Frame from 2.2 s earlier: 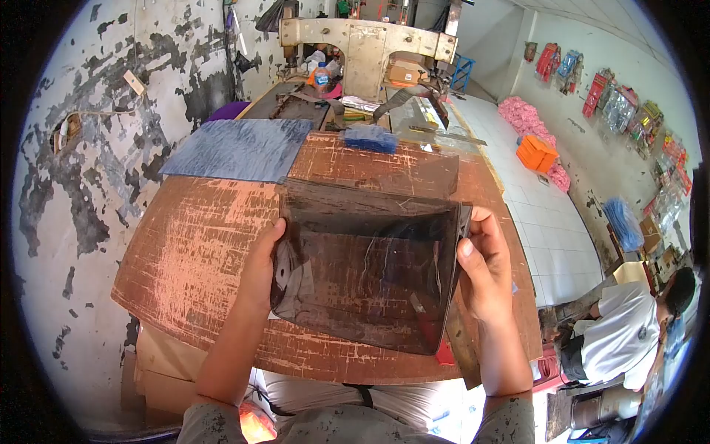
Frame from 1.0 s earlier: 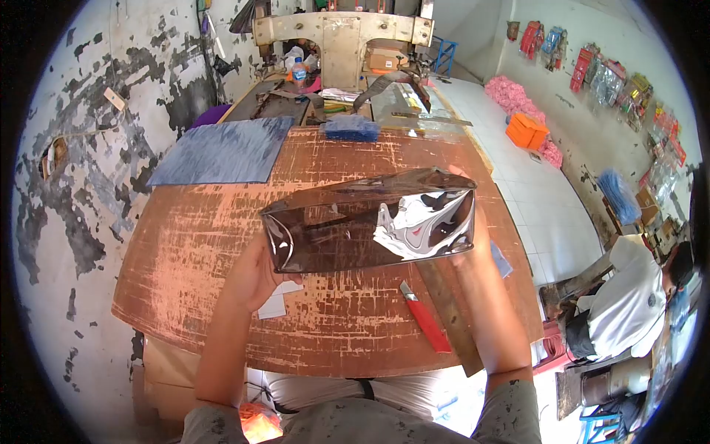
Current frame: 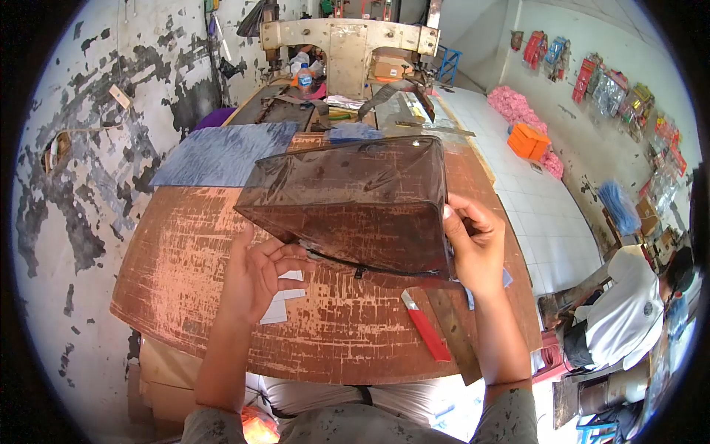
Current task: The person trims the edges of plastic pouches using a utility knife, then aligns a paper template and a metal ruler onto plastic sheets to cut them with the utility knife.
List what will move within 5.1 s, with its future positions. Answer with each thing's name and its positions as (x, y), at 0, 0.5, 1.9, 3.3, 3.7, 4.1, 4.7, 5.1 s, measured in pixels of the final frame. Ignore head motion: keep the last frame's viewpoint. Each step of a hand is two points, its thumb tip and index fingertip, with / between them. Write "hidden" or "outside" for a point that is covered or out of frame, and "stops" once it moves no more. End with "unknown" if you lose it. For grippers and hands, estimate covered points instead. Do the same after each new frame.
smoky translucent zipper pouch: (355, 205) (354, 205) (400, 203) (395, 222) (397, 257) (398, 265) (380, 259) (295, 274)
left hand: (243, 223)/(297, 247) (263, 241)/(288, 256) (312, 266)/(309, 239) (299, 249)/(299, 223) (285, 259)/(265, 196) (289, 273)/(268, 201) (290, 254)/(289, 231) (297, 217)/(299, 208)
right hand: (439, 209)/(431, 197) (438, 207)/(428, 196) (463, 214)/(454, 205) (469, 223)/(455, 215) (482, 238)/(465, 231) (489, 248)/(473, 237) (457, 236)/(446, 229) (436, 208)/(430, 189)

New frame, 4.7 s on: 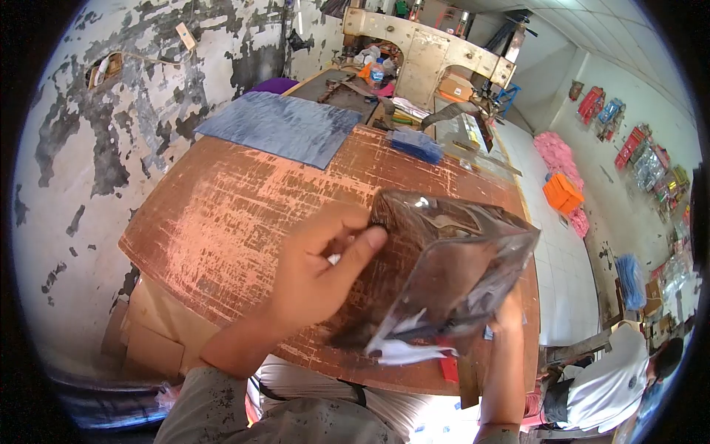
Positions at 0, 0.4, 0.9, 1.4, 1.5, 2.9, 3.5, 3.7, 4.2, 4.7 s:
smoky translucent zipper pouch: (438, 272) (396, 271) (368, 329) (370, 330) (370, 331) (367, 322) (402, 225) (410, 220) (510, 144) (504, 195)
left hand: (377, 247)/(380, 224) (418, 217)/(416, 208) (423, 272)/(425, 260) (427, 277)/(426, 265) (430, 279)/(429, 266) (421, 266)/(422, 257) (386, 139)/(390, 120) (369, 128)/(372, 113) (255, 214)/(255, 175) (233, 264)/(229, 240)
right hand: (500, 268)/(491, 259) (517, 241)/(517, 223) (478, 276)/(478, 259) (479, 275)/(481, 264) (480, 276)/(482, 267) (463, 262)/(453, 266) (424, 300)/(452, 211) (455, 250)/(469, 198) (571, 162)/(553, 161) (519, 201)/(506, 205)

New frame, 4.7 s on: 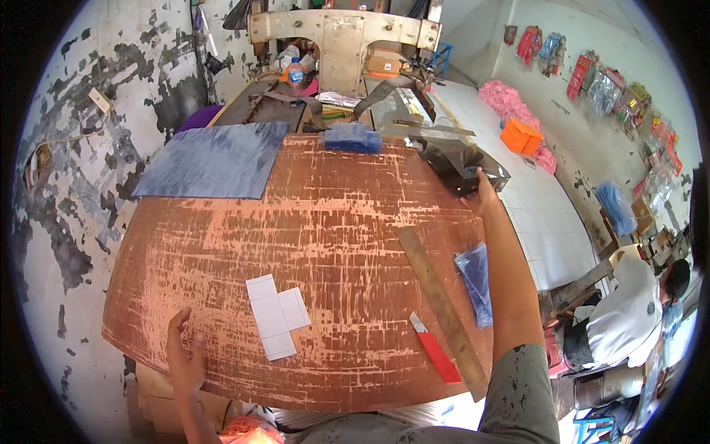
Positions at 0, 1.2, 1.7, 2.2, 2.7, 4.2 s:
smoky translucent zipper pouch: (460, 164) (463, 166) (484, 126) (458, 163) (444, 160) (463, 154)
left hand: (198, 335)/(186, 311) (210, 351)/(208, 346) (210, 350)/(207, 342) (208, 351)/(207, 343) (208, 351)/(207, 342) (171, 371)/(165, 359)
right hand: (478, 167)/(465, 175) (443, 173)/(457, 160) (495, 129)/(498, 131) (491, 181)/(494, 179) (465, 178)/(482, 159) (473, 191)/(490, 180)

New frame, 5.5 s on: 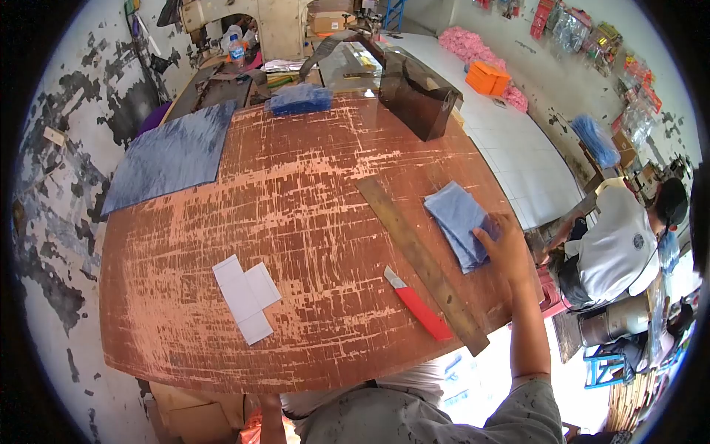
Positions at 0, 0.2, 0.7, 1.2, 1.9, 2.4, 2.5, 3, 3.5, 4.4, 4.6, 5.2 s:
clear bluish plastic sleeve: (460, 222) (460, 223) (466, 210) (388, 226) (314, 76) (323, 95) (323, 99) (320, 97) (330, 105) (341, 120) stops
left hand: (254, 375)/(264, 373) (248, 374)/(259, 372) (158, 418)/(158, 404) (271, 350)/(226, 258) (329, 165)/(269, 8) (324, 135)/(295, 40) (320, 134)/(294, 40) (312, 122)/(294, 38) (331, 122)/(309, 42) (337, 139)/(319, 52) stops
right hand: (478, 232)/(492, 214) (470, 238)/(489, 209) (476, 227)/(484, 205) (397, 293)/(394, 205) (304, 191)/(299, 49) (308, 162)/(315, 61) (309, 157)/(317, 63) (306, 150)/(315, 61) (327, 104)/(349, 25) (329, 111)/(344, 40) stops

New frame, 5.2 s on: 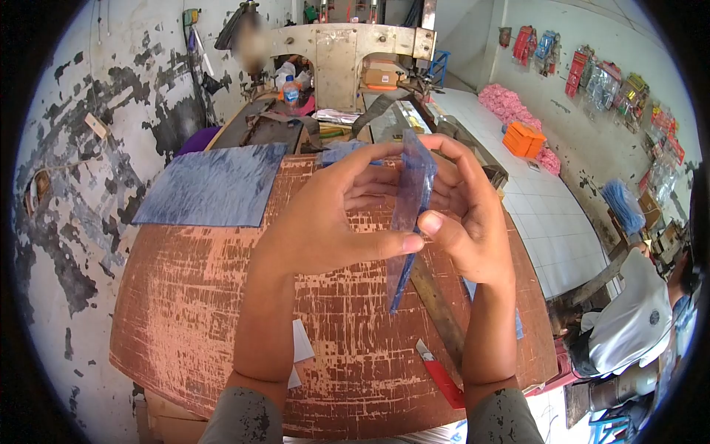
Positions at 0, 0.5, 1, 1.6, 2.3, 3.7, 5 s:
clear bluish plastic sleeve: (410, 215) (411, 216) (408, 217) (411, 218) (415, 217) (415, 214) (404, 203)
left hand: (414, 248)/(399, 145) (413, 244)/(399, 145) (410, 239)/(395, 145) (415, 244)/(396, 145) (416, 242)/(398, 146) (415, 230)/(401, 146) (407, 224)/(392, 138)

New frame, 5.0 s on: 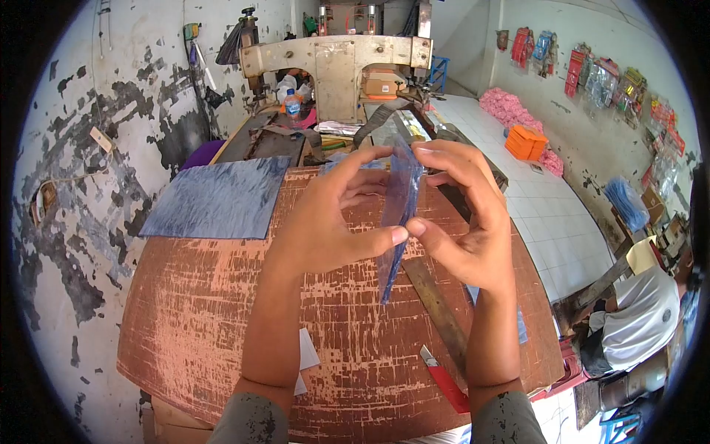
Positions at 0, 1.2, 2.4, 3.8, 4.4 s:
clear bluish plastic sleeve: (398, 213) (407, 213) (374, 151) (325, 223) (343, 203)
clear bluish plastic sleeve: hidden hidden hidden (449, 171) (432, 204)
left hand: (402, 233)/(387, 151) (409, 233)/(394, 154) (399, 190)/(402, 168) (309, 159)/(319, 164) (310, 143)/(317, 143)
right hand: (414, 221)/(419, 157) (435, 199)/(449, 165) (410, 199)/(408, 175) (519, 151)/(506, 147) (476, 149)/(457, 153)

